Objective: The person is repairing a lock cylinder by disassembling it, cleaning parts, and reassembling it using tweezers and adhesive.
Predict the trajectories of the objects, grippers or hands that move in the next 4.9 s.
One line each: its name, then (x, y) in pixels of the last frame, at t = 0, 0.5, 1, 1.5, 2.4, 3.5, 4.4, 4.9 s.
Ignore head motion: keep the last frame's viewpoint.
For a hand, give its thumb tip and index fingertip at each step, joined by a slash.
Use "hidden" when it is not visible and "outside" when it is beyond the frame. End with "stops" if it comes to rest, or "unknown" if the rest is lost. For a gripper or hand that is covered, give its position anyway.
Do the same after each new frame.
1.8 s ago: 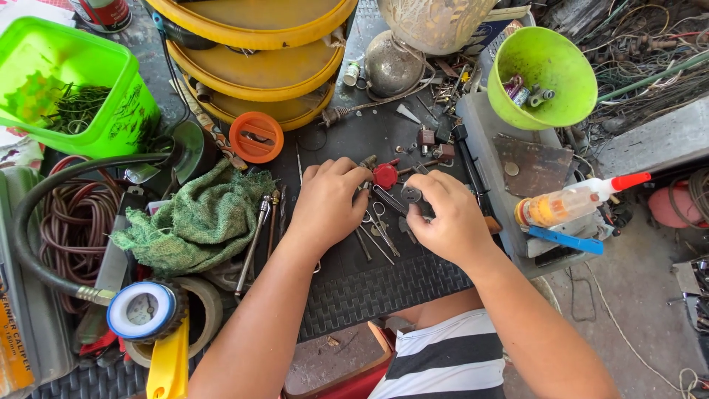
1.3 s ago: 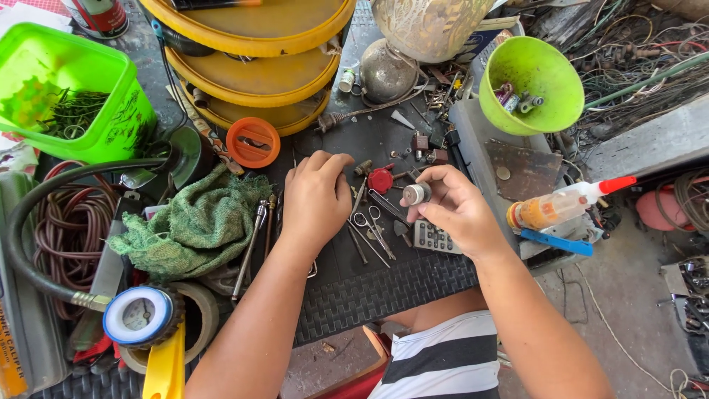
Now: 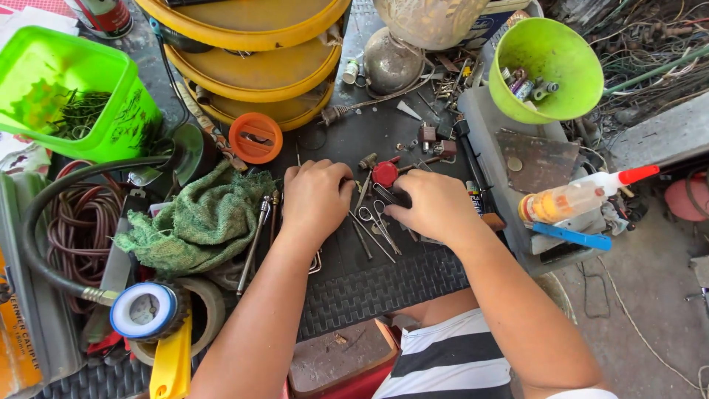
short chrome metal tool: (387, 196) (408, 187) (450, 192) (494, 176) (299, 231) hidden hidden hidden
thin metal rod: (373, 238) (373, 238) (373, 238) (373, 238) hidden (367, 227) (544, 105) hidden
left hand: (349, 182)/(349, 179) (359, 181)/(365, 172) (362, 183)/(366, 173) (359, 180)/(361, 171) (289, 130)/(295, 122) (349, 205)/(352, 204) (359, 200)/(358, 188) (366, 216)/(369, 196)
right hand: (390, 206)/(394, 193) (412, 191)/(404, 182) (461, 195)/(456, 183) (497, 179)/(484, 168) (291, 246)/(292, 226) (388, 243)/(388, 242) (456, 155)/(468, 162) (392, 224)/(394, 216)

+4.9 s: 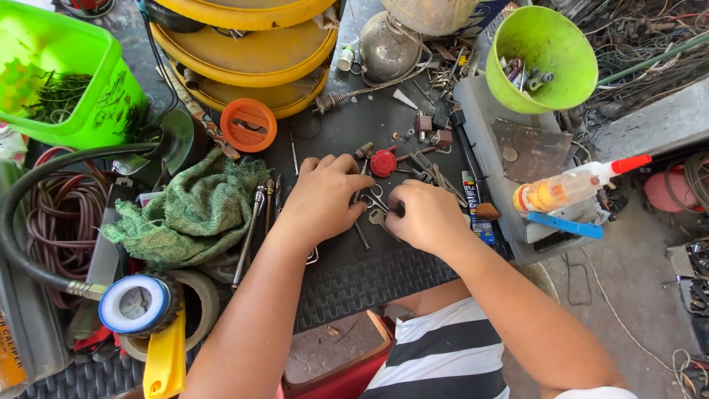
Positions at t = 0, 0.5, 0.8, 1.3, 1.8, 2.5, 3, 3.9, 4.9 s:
small silver scissors: (377, 198) (376, 196) (375, 195) (395, 187) (380, 179) (374, 144) (391, 154) (384, 152) (373, 154)
left hand: (363, 206)/(366, 187) (365, 208)/(367, 194) (364, 208)/(367, 194) (386, 183)/(390, 178) (350, 146)/(358, 150) (328, 136)/(338, 142) (348, 142)/(353, 173) (336, 137)/(350, 170) (328, 140)/(338, 121)
right hand: (389, 215)/(390, 207) (389, 203)/(390, 194) (380, 205)/(385, 201) (395, 198)/(389, 190) (422, 154)/(416, 159) (426, 124)/(418, 139) (446, 137)/(433, 148) (423, 150)/(410, 154) (406, 166)/(399, 157)

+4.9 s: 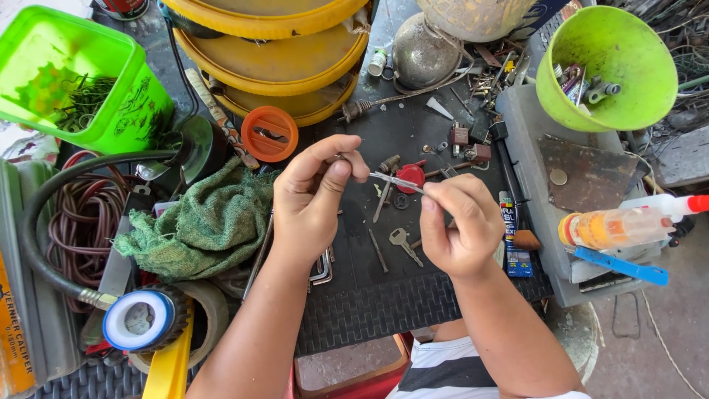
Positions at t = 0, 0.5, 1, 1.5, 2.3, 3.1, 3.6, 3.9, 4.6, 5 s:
small silver scissors: (394, 181) (400, 155) (403, 164) (385, 176) (390, 173) (398, 210) (397, 208) (392, 201) (442, 190) (513, 149)
left hand: (345, 161)/(357, 140) (357, 159)/(363, 147) (402, 181)/(404, 172) (391, 181)/(396, 165) (396, 180)/(389, 170) (409, 212)/(412, 205) (409, 212)/(414, 206) (406, 207)/(413, 198) (416, 201)/(411, 184) (392, 215)/(385, 196)
right hand: (432, 193)/(425, 184) (413, 181)/(412, 180) (413, 179)/(411, 173) (398, 192)/(392, 174) (377, 206)/(380, 184) (407, 255)/(392, 219) (410, 249)/(396, 213) (403, 239)/(400, 204) (441, 195)/(434, 189) (637, 98)/(665, 105)

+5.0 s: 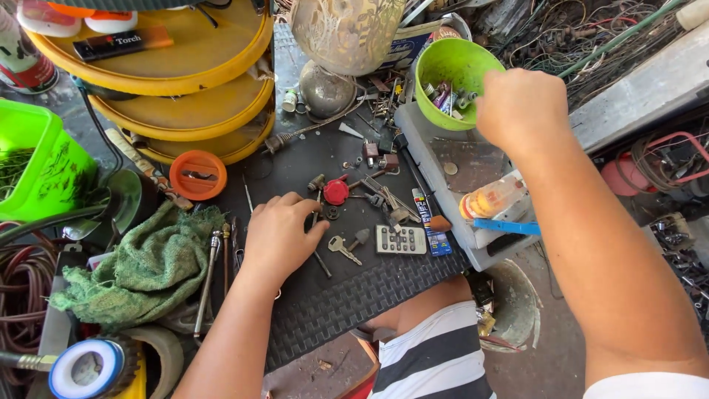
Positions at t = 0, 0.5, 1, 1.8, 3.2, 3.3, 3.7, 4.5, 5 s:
small silver scissors: (397, 151) (459, 105) stops
long flat metal folding tool: (385, 195) (376, 169) (364, 138) (279, 173) (297, 178) (297, 181) (298, 189) (276, 173) (394, 245)
left hand: (326, 223)/(318, 208) (315, 222)/(317, 212) (317, 200)/(314, 194) (276, 174)/(295, 163) (300, 186)/(321, 181) (295, 184)/(315, 177) (292, 181)/(314, 181) (278, 174)/(285, 168) (270, 179)/(270, 160)
right hand: (481, 99)/(500, 101) (373, 184)/(378, 175) (389, 119)/(394, 115) (303, 195)/(294, 206) (314, 190)/(298, 213) (310, 193)/(295, 210) (304, 204)/(290, 210) (291, 208)/(285, 203) (409, 239)/(402, 229)

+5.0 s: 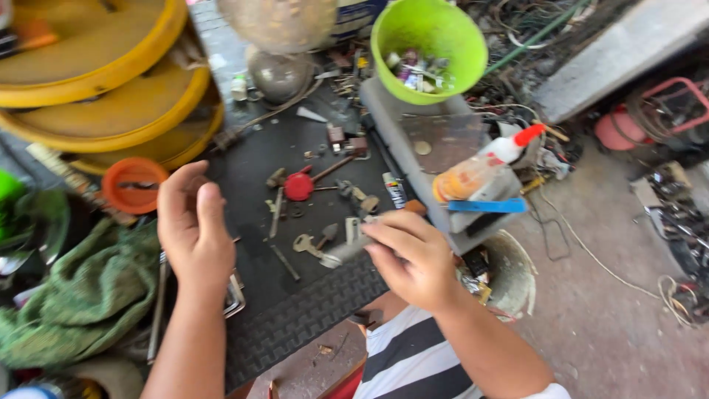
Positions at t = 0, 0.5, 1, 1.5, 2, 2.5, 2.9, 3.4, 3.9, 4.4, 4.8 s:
long flat metal folding tool: (348, 250) (499, 193) (499, 188) (480, 201) stops
small gray remote control: (356, 231) (356, 231) (356, 231) (356, 231) (356, 231) (369, 231) (387, 246) (368, 234) (454, 132) (461, 122) (446, 130)
flat blue plastic tool: (486, 206) (486, 206) (486, 206) (480, 184) stops
left hand: (206, 188)/(204, 165) (232, 188)/(221, 170) (234, 187)/(226, 170) (246, 189)/(239, 175) (247, 187)/(245, 172) (258, 189)/(252, 174) (258, 193)/(253, 175) (259, 193)/(256, 178) (272, 202)/(265, 183) stops
right hand: (369, 239)/(360, 229) (521, 193)/(505, 190) (496, 200)/(479, 187) (496, 181)/(490, 177) (477, 223)/(487, 233) (385, 247)/(374, 216) (396, 263)/(386, 230) (382, 256)/(384, 234) (475, 153)/(489, 138) (479, 125)/(511, 112) (470, 114)/(473, 109)

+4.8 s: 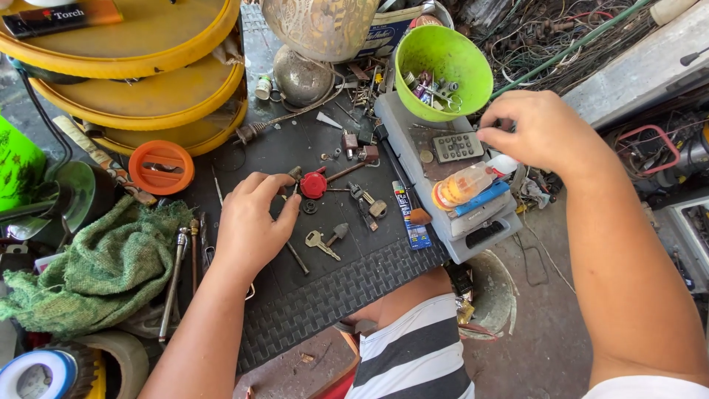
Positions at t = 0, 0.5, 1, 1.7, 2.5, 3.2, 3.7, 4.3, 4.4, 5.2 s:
red plastic cap: (314, 185) (314, 185) (314, 185) (314, 185) (314, 185) (314, 185) (314, 184) (314, 183) (316, 183) (324, 148)
left hand: (296, 197)/(292, 180) (301, 207)/(301, 192) (308, 219)/(309, 202) (304, 227)/(295, 210) (302, 226)/(294, 208) (301, 224)/(294, 206) (302, 227)/(297, 207) (275, 195)/(276, 192) (279, 197)/(280, 193) (285, 209)/(284, 202)
right hand: (483, 134)/(486, 130) (432, 158)/(438, 175) (425, 155)/(429, 171) (179, 157)/(175, 156) (157, 173)/(156, 157) (146, 207)/(183, 167) (194, 168)/(186, 149) (319, 173)/(314, 156) (318, 184)/(315, 164) (333, 148)/(328, 134)

